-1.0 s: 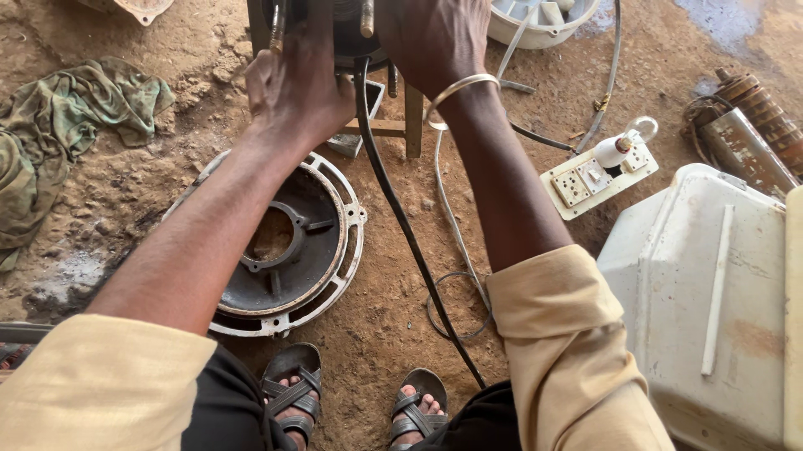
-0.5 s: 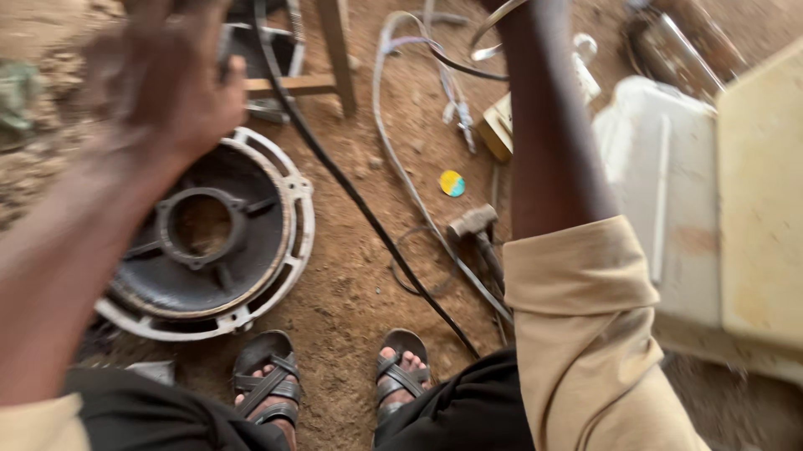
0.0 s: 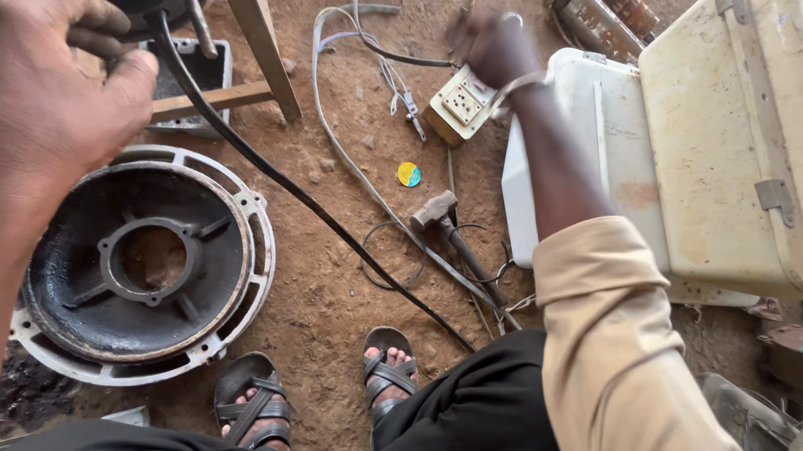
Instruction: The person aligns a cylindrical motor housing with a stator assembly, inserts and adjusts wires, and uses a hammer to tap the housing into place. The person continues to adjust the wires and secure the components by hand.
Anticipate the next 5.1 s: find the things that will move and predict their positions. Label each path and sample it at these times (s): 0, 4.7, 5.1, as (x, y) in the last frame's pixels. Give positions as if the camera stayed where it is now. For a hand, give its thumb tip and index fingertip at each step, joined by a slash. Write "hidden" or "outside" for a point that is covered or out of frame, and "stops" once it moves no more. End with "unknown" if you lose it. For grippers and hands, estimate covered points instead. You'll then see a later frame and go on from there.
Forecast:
short-handled sledge hammer: (442, 219) (357, 76) (265, 45)
left hand: (119, 48)/(111, 32) outside outside
right hand: (466, 40)/(473, 29) (344, 103)/(352, 74) (285, 57)/(310, 42)

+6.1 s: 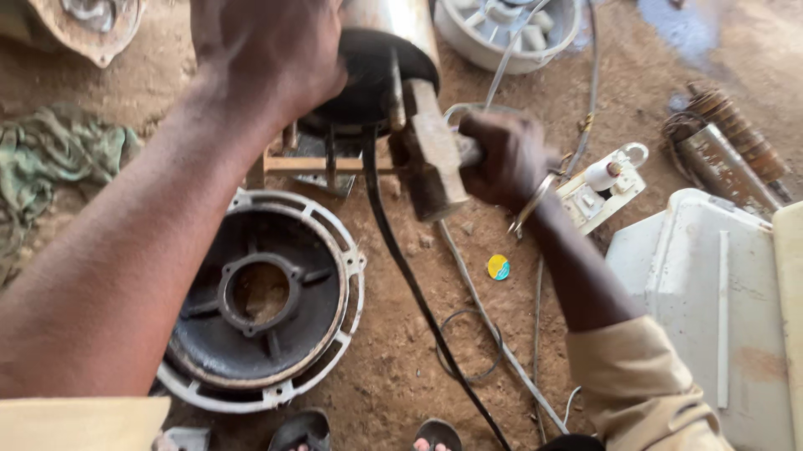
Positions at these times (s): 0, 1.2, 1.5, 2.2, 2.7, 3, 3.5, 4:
short-handled sledge hammer: (433, 150) (415, 215) (356, 274) (293, 200) (300, 198) (298, 193) (326, 209) (368, 292)
right hand: (454, 160)/(473, 155) (397, 219)/(400, 210) (315, 285)/(323, 278) (233, 187)/(231, 206) (233, 184)/(228, 212) (237, 183)/(235, 206) (255, 189)/(262, 197) (331, 288)/(345, 285)

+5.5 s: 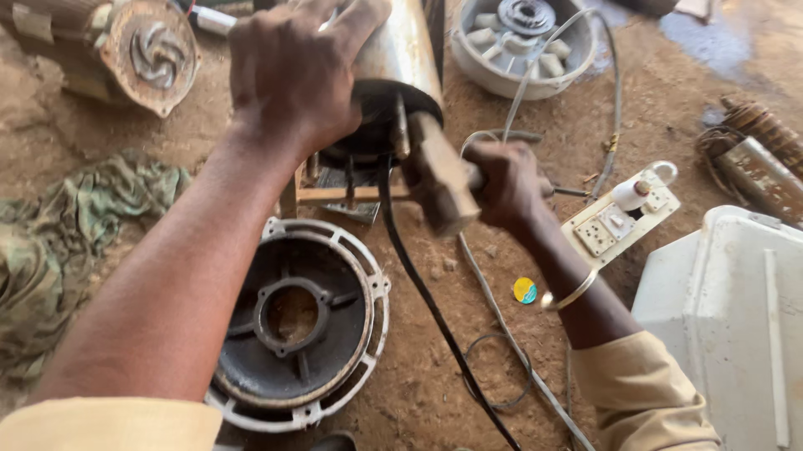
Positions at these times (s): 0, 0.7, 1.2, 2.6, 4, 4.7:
short-handled sledge hammer: (442, 173) (437, 196) (435, 167) (354, 212) (361, 238) (340, 216)
left hand: (347, 40)/(375, 3) (338, 41)/(368, 19) (321, 43)/outside (359, 76)/(377, 15) (366, 78)/(369, 12) (335, 47)/(364, 16)
right hand: (457, 184)/(476, 178) (456, 187)/(474, 173) (459, 174)/(472, 170) (285, 218)/(294, 229) (283, 206)/(293, 214) (275, 235)/(285, 238)

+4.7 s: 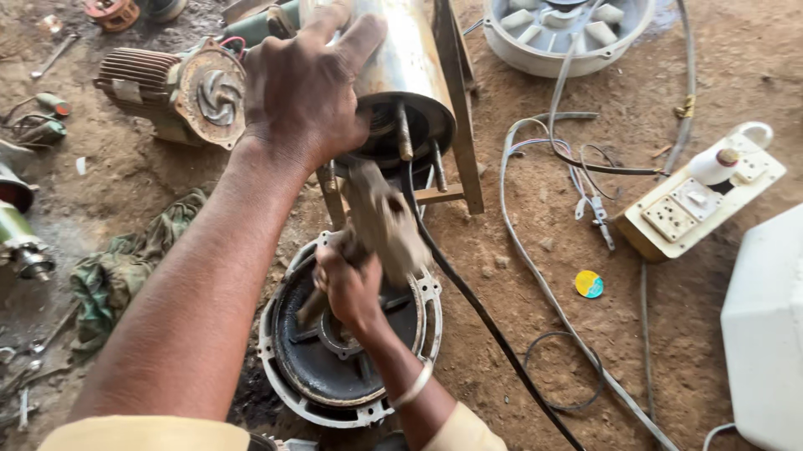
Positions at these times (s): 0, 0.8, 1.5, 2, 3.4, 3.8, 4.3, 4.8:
short-handled sledge hammer: (380, 225) (427, 208) (412, 193) (418, 229) (424, 198) (454, 221) (452, 169) (451, 161)
left hand: (354, 69)/(375, 35) (376, 42)/(364, 32) (402, 81)/(356, 31) (408, 80)/(362, 24) (388, 63)/(351, 32) (392, 68)/(360, 28) (377, 57)/(356, 32) (362, 64)/(342, 49)
right hand: (323, 250)/(332, 251) (439, 206)/(455, 201) (414, 205)/(431, 202) (411, 207)/(428, 199) (420, 216)/(429, 195) (449, 210)/(472, 214) (458, 179)/(480, 174) (465, 177)/(472, 171)

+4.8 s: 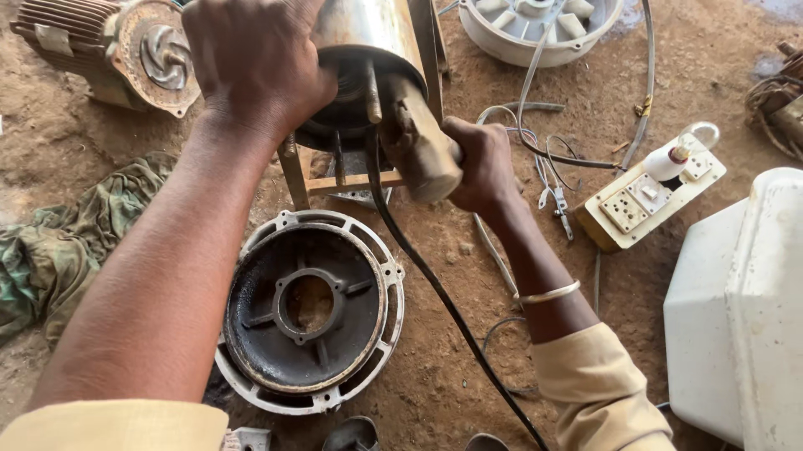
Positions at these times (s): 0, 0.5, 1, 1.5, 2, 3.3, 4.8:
short-handled sledge hammer: (419, 140) (438, 210) (330, 216) (322, 179) (319, 186) (329, 222) (422, 143)
left hand: (328, 25)/(305, 6) (325, 15)/outside (340, 38)/outside (309, 44)/outside (300, 38)/outside (298, 39)/outside outside
right hand: (433, 158)/(441, 152) (428, 194)/(417, 189) (277, 241)/(289, 254) (268, 194)/(274, 204) (276, 203)/(278, 206) (278, 222)/(283, 232) (451, 145)/(467, 137)

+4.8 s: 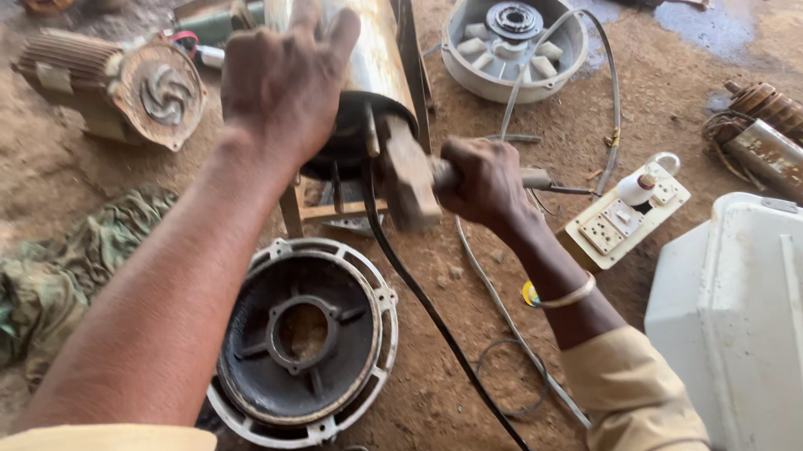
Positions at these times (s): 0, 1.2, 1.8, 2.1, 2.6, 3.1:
short-handled sledge hammer: (414, 174) (414, 235) (391, 212) (346, 242) (329, 212) (325, 197)
left hand: (318, 49)/(328, 29) (311, 45)/(328, 21) (320, 42)/(328, 27) (317, 64)/(335, 19) (311, 60)/(337, 8) (317, 50)/(330, 12)
right hand: (441, 175)/(455, 168) (416, 215)/(403, 221) (343, 253)/(352, 260) (294, 261)/(301, 272) (282, 223)/(288, 230) (282, 225)/(284, 224)

